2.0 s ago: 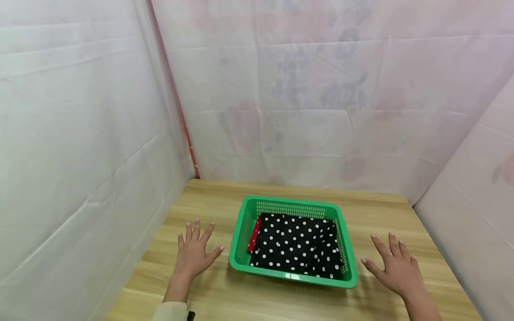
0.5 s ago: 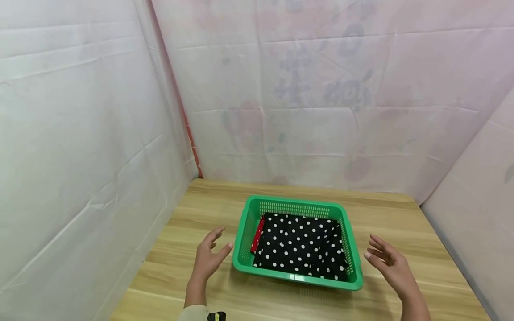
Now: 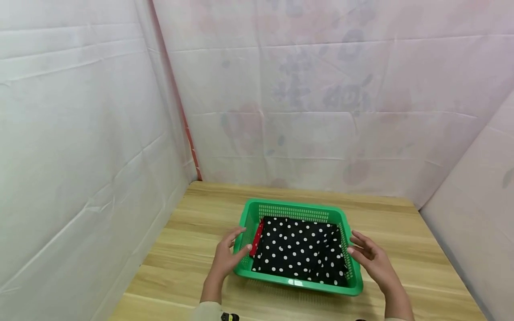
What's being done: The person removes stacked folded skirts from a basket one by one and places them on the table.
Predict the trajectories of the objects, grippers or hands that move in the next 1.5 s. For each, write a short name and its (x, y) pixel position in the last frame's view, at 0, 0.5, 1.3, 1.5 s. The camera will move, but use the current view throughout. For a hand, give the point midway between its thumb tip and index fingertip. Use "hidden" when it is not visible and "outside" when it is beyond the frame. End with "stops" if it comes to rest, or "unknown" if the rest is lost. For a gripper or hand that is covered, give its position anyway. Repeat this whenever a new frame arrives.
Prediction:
left hand: (252, 239) (270, 235) (279, 249) (278, 248)
right hand: (358, 241) (339, 242) (326, 244) (324, 246)

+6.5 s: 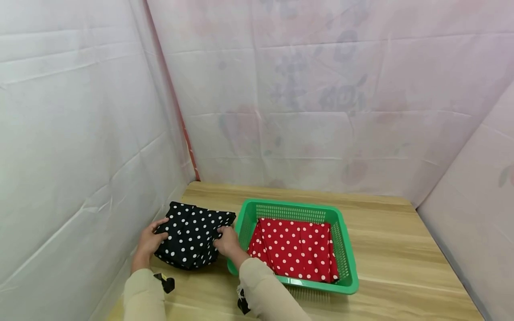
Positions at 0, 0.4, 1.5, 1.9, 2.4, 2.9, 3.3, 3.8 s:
left hand: (168, 230) (167, 232) (197, 234) (218, 235) (241, 232) (261, 226) (269, 232) (275, 238)
right hand: (220, 238) (218, 237) (242, 244) (262, 242) (289, 239) (312, 234) (327, 238) (323, 239)

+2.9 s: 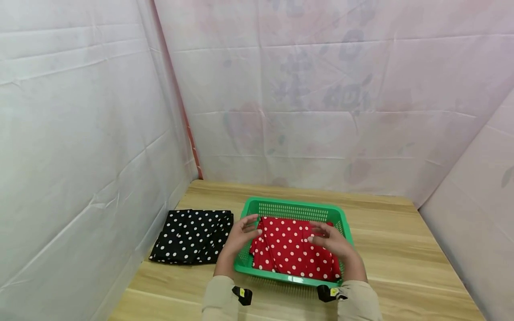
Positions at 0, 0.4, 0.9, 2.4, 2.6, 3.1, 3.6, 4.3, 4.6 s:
red polka-dot folded skirt: (295, 248) (295, 248) (295, 247) (303, 241) (305, 241) (310, 243) (332, 246) (364, 251) (377, 251)
left hand: (264, 224) (271, 231) (277, 236) (271, 231) (272, 231) (277, 234) (299, 236) (330, 239) (343, 240)
right hand: (315, 233) (329, 237) (325, 238) (343, 231) (346, 232) (355, 235) (376, 237) (410, 243) (426, 246)

